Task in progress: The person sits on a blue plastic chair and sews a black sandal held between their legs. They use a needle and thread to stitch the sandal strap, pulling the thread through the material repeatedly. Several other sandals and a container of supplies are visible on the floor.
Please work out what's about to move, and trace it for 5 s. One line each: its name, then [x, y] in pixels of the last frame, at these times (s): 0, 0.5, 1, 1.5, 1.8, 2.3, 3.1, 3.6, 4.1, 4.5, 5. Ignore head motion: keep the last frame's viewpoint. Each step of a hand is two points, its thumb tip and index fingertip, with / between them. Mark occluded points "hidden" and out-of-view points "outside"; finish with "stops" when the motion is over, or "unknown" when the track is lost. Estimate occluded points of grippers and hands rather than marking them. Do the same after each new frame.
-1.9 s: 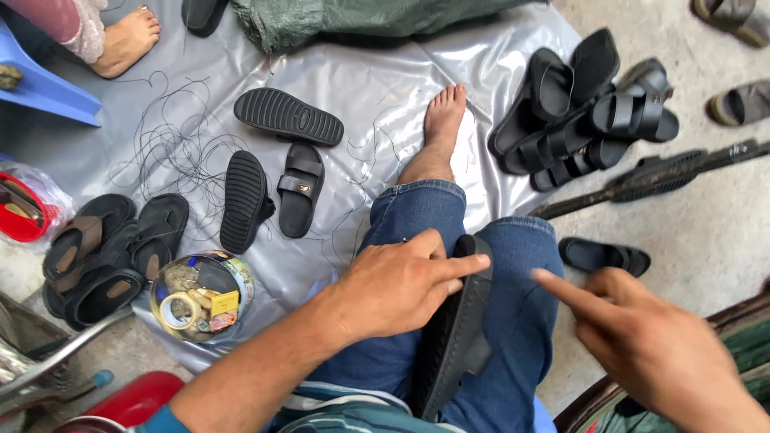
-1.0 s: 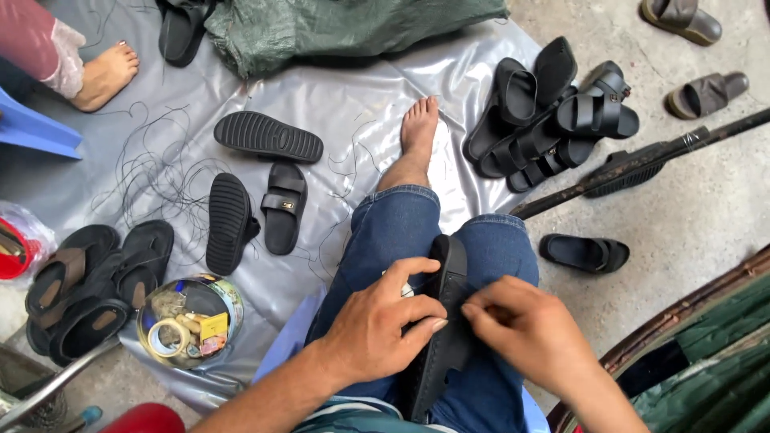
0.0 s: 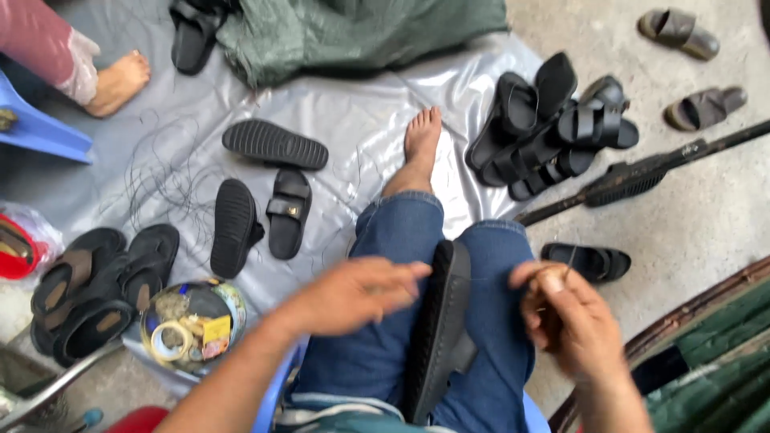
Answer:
sewing awl needle with brown handle: [558, 286] [473, 282] [471, 280] [469, 276] [459, 274] [462, 276] [475, 285] [483, 291] [568, 224] [533, 270] [645, 269]
black stitching thread: hidden hidden hidden hidden [439, 280] [440, 283] hidden hidden hidden [461, 267] [456, 276]
left hand: [406, 298]/[426, 270] [445, 314]/[437, 277] [448, 311]/[439, 284] [449, 307]/[446, 287] [448, 306]/[444, 285] [422, 300]/[436, 294] [474, 301]/[478, 263] [446, 303]/[451, 295] [417, 291]/[426, 275] [399, 288]/[418, 299] [385, 274]/[407, 284]
right hand: [547, 276]/[528, 293] [502, 302]/[464, 276] [497, 294]/[462, 275] [489, 289]/[464, 271] [468, 280]/[461, 272] [477, 292]/[463, 268] [541, 305]/[501, 259] [473, 300]/[492, 302] [547, 231]/[539, 250] [519, 271]/[483, 228] [620, 250]/[628, 198]

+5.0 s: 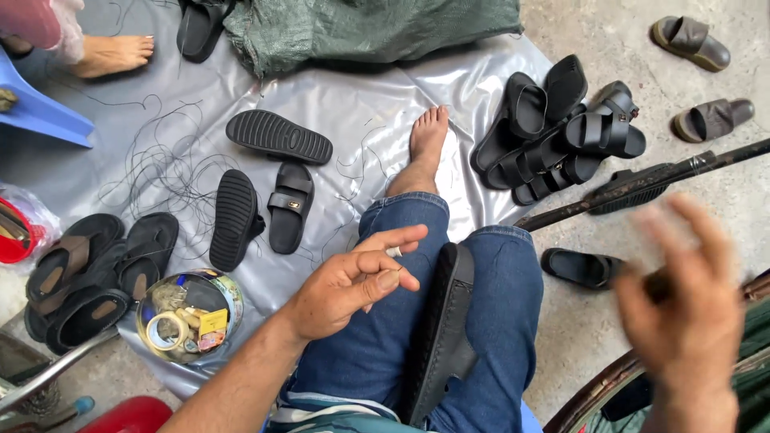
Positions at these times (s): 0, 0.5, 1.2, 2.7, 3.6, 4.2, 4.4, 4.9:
sewing awl needle with brown handle: [656, 284] [506, 271] [549, 282] [473, 284] hidden hidden hidden [553, 314]
black stitching thread: [463, 283] [448, 274] hidden hidden hidden hidden [505, 285] hidden
left hand: [392, 277]/[414, 288] [368, 286]/[381, 303] [395, 278]/[415, 272] [451, 307]/[460, 259] [440, 291]/[464, 290] [429, 295]/[475, 265] [442, 289]/[472, 266] [480, 305]/[487, 299]
right hand: [631, 264]/[642, 212] [473, 272]/[472, 266] [509, 293]/[510, 242] [490, 300]/[469, 282] [485, 304]/[471, 279] [497, 330]/[470, 284] [572, 333]/[539, 285] [500, 322]/[522, 295]

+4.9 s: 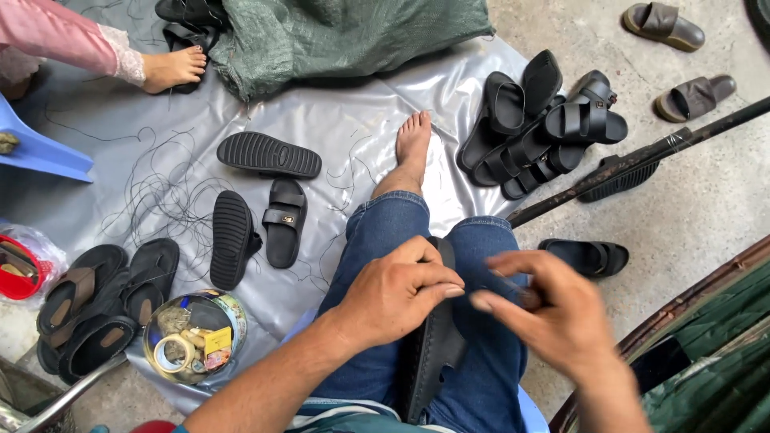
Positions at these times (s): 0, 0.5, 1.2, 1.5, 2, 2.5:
sewing awl needle with brown handle: [525, 292] [474, 283] [491, 301] [503, 332] outside hidden
left hand: [455, 291]/[462, 285] [428, 271]/[433, 248] [422, 306]/[429, 271] [379, 303]/[399, 279] [417, 285]/[423, 252] [444, 293]/[443, 291]
right hand: [476, 306]/[495, 277] [462, 291]/[464, 288] [473, 291]/[464, 300] [486, 319]/[474, 316] [583, 419]/[595, 421] unknown

